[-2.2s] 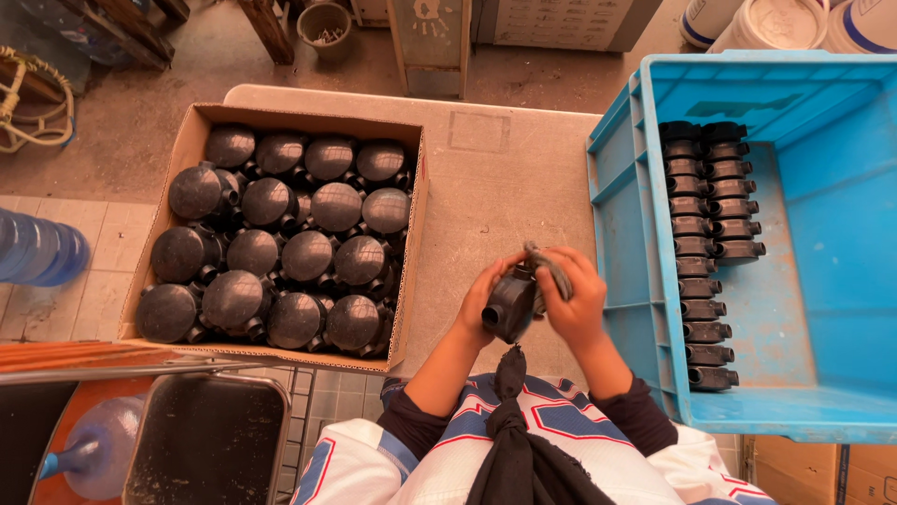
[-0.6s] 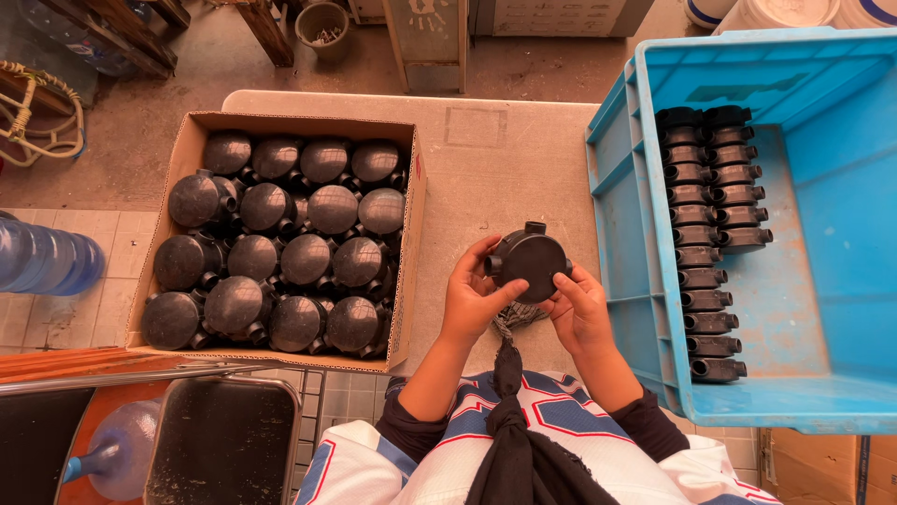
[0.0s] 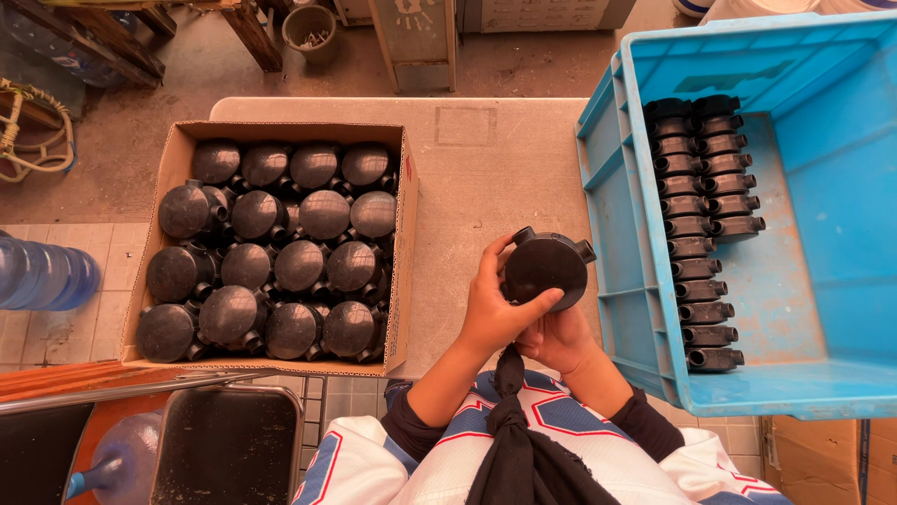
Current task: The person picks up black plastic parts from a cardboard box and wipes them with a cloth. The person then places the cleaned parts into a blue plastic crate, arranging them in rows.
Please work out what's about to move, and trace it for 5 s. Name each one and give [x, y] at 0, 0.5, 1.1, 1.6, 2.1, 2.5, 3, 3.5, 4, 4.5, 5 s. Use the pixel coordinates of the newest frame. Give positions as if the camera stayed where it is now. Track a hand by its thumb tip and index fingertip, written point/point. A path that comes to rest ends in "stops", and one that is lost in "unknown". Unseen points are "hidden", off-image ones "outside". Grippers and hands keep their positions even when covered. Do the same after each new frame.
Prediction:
round black plastic part: [545, 272] [601, 269] [813, 250] [790, 249] [771, 235] [764, 235] [764, 239] [739, 237] stops
round black plastic part: [186, 212] [186, 212] [186, 212] [186, 212] [186, 212] [186, 212] [186, 212] [186, 212] [186, 212] [186, 212] [204, 202]
left hand: [557, 302]/[512, 240] [585, 305]/[597, 238] [817, 292]/[752, 251] [807, 281]/[741, 255] [807, 276]/[739, 254] [793, 271]/[724, 250] [790, 269]/[723, 257] [810, 213]/[795, 213] [457, 203]/[458, 196] [207, 214]/[229, 233] [199, 204]/[203, 210]
right hand: [555, 283]/[532, 287] [611, 308]/[666, 247] [796, 275]/[810, 240] [776, 246]/[774, 246] [755, 239]/[768, 237] [744, 243]/[762, 237] [747, 241]/[767, 235] [802, 217]/[793, 207] [500, 201]/[487, 186] [225, 190]/[248, 179] [201, 201]/[240, 192]

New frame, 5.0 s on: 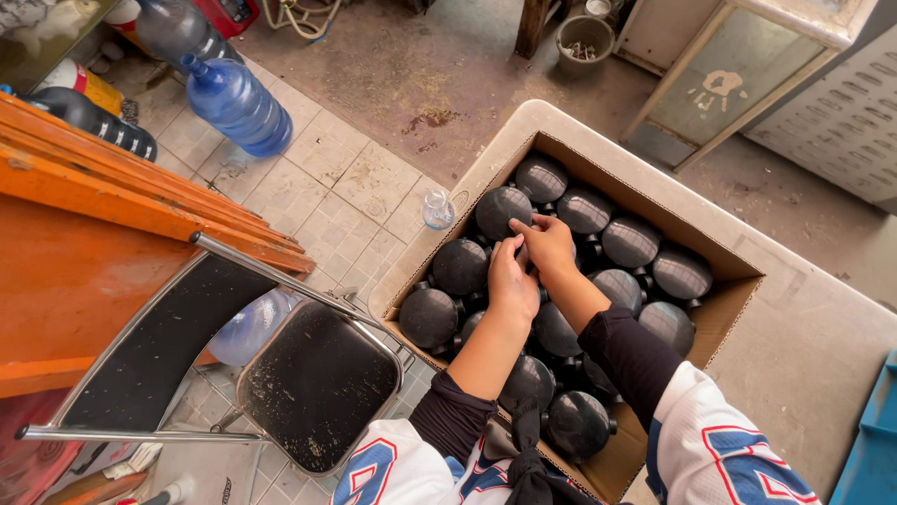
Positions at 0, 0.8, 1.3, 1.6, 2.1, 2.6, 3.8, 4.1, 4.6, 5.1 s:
round black plastic part: [503, 213] [756, 438] [732, 468] [788, 495] [784, 470] outside outside outside outside [792, 479]
gray striped cloth: [705, 476] [705, 476] [756, 497] outside outside outside outside outside outside outside
left hand: [526, 233]/[520, 237] [756, 428]/[741, 389] [716, 438]/[750, 446] [805, 471]/[840, 484] [788, 450]/[809, 453] outside outside [792, 491]/outside outside [793, 463]/[804, 470]
right hand: [513, 219]/[536, 221] [815, 465]/[770, 452] outside/[786, 503] outside outside outside outside outside outside outside

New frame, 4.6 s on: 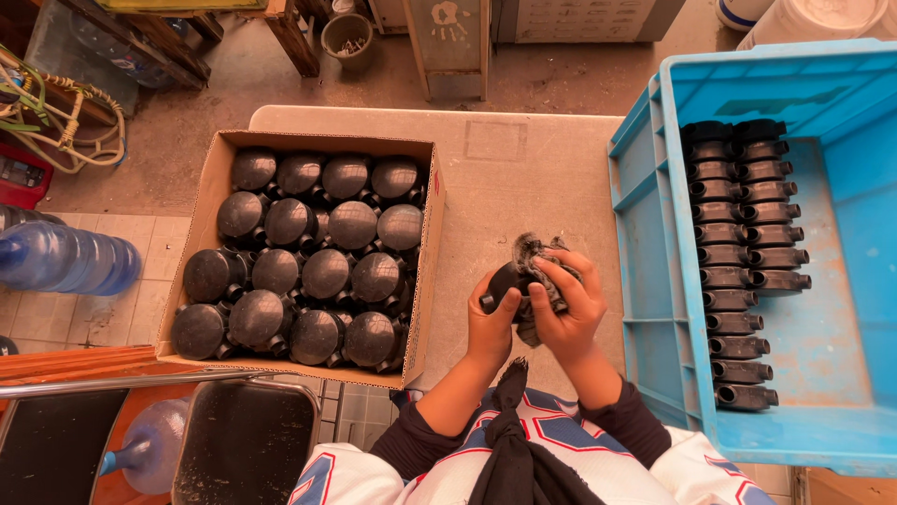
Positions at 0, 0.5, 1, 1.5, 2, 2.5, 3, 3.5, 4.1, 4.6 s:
round black plastic part: [510, 290] [515, 278] [527, 299] [498, 292] [519, 305] [518, 298] [534, 301] [517, 293] [517, 298] [517, 304]
gray striped cloth: [540, 281] [544, 293] [538, 260] [559, 274] [555, 296] [529, 276] [537, 311] [531, 303] [544, 309] [520, 300]
left hand: [523, 293]/[525, 279] [482, 265]/[512, 265] [509, 285]/[541, 272] [457, 271]/[501, 258] [491, 274]/[531, 296] [502, 271]/[519, 277] [513, 281]/[544, 288] [519, 281]/[549, 283] [505, 302]/[533, 287] [510, 298]/[531, 297]
right hand: [532, 289]/[537, 270] [522, 296]/[550, 276] [533, 266]/[543, 234] [550, 252]/[555, 240] [548, 274]/[545, 262] [516, 310]/[512, 292] [526, 336]/[521, 303] [511, 319]/[516, 281] [528, 317]/[529, 294] [503, 314]/[504, 284]

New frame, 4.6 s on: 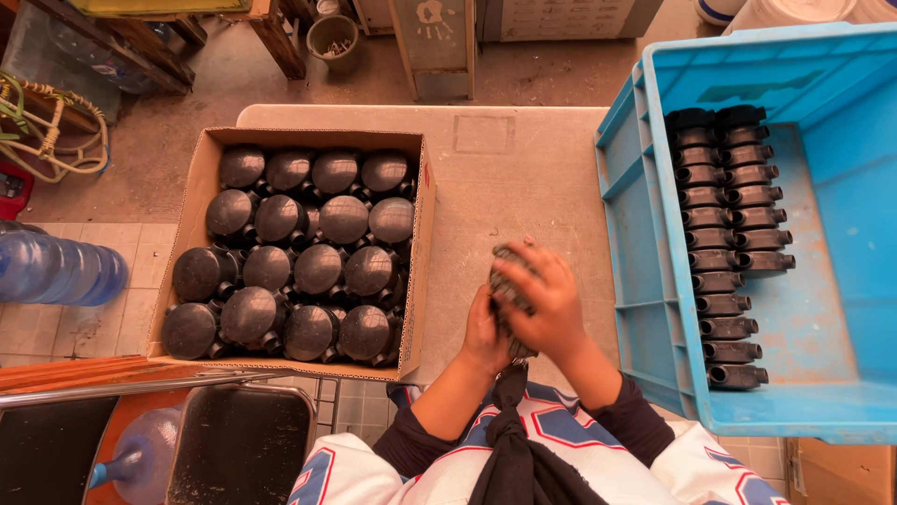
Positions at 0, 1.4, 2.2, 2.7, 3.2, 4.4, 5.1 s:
round black plastic part: [509, 292] [501, 294] [504, 304] [558, 337] [586, 353] [500, 290] [487, 288]
gray striped cloth: [512, 285] [542, 299] [520, 302] [600, 328] [624, 340] [535, 306] [552, 311]
left hand: [502, 285]/[523, 284] [475, 278]/[511, 277] [499, 294]/[499, 286] [547, 353]/[552, 300] [592, 386]/[576, 335] [515, 320]/[486, 286] [502, 316]/[475, 285]
right hand: [496, 300]/[495, 270] [529, 338]/[528, 314] [512, 307]/[507, 290] [607, 309]/[605, 296] [608, 312]/[608, 303] [529, 334]/[525, 291] [562, 329]/[536, 298]

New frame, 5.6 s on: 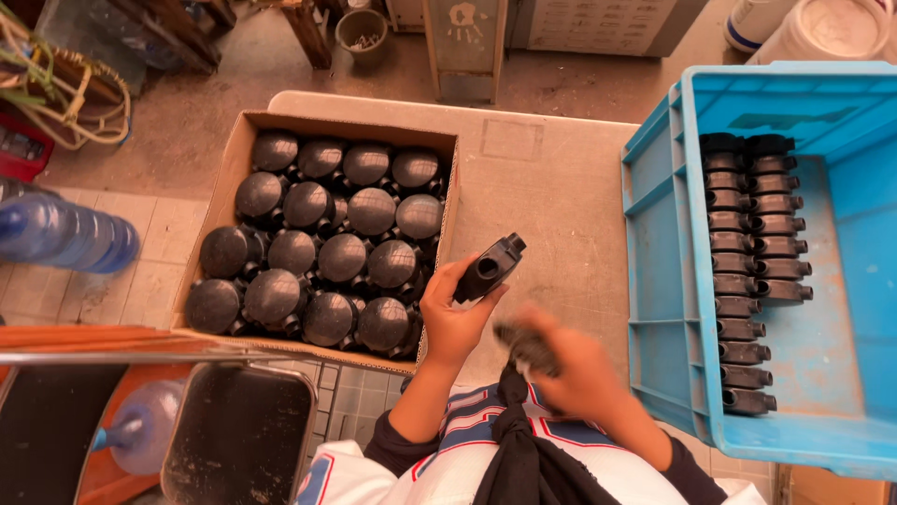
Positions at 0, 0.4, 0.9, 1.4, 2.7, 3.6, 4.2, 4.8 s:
round black plastic part: [489, 268] [507, 275] [488, 277] [489, 275] [520, 290] [521, 290] [532, 291] [512, 292]
gray striped cloth: [527, 349] [523, 307] [531, 313] [523, 303] [534, 310] [530, 295] [528, 307] [555, 323]
left hand: [504, 294]/[480, 264] [508, 293]/[507, 270] [496, 297]/[488, 277] [495, 303]/[513, 286] [530, 303]/[522, 299] [532, 300]/[520, 282] [533, 306]/[522, 295] [529, 315]/[537, 313]
right hand: [536, 380]/[523, 318] [524, 345]/[527, 280] [536, 351]/[515, 303] [528, 340]/[527, 285] [530, 345]/[531, 303] [524, 343]/[531, 314] [529, 355]/[537, 310] [552, 327]/[550, 293]

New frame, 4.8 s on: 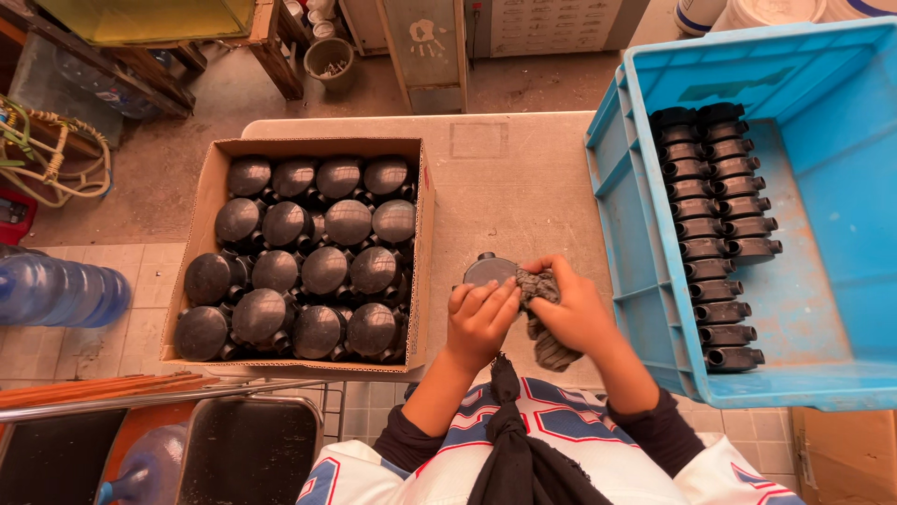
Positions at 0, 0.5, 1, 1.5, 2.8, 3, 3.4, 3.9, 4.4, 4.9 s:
round black plastic part: [492, 282] [484, 278] [486, 290] [497, 321] [525, 270] [552, 274] [668, 281] [827, 256] [785, 261] [771, 263]
gray striped cloth: [544, 311] [564, 313] [514, 311] [511, 285] [523, 312] stops
left hand: [511, 302]/[519, 300] [499, 295]/[504, 292] [453, 272]/[472, 263] [477, 289]/[498, 288] [503, 295]/[478, 278] [532, 294]/[503, 271] [669, 331]/[643, 285] [836, 285]/[776, 251] [829, 301]/[768, 281] [813, 302]/[749, 286]
right hand: [536, 311]/[530, 279] [561, 305]/[560, 287] [507, 319]/[504, 290] [494, 290]/[496, 269] [540, 299]/[539, 286] [572, 303]/[562, 293] [710, 289]/[712, 270] [849, 274]/[846, 242] [785, 275]/[779, 255] [776, 276]/[779, 247]

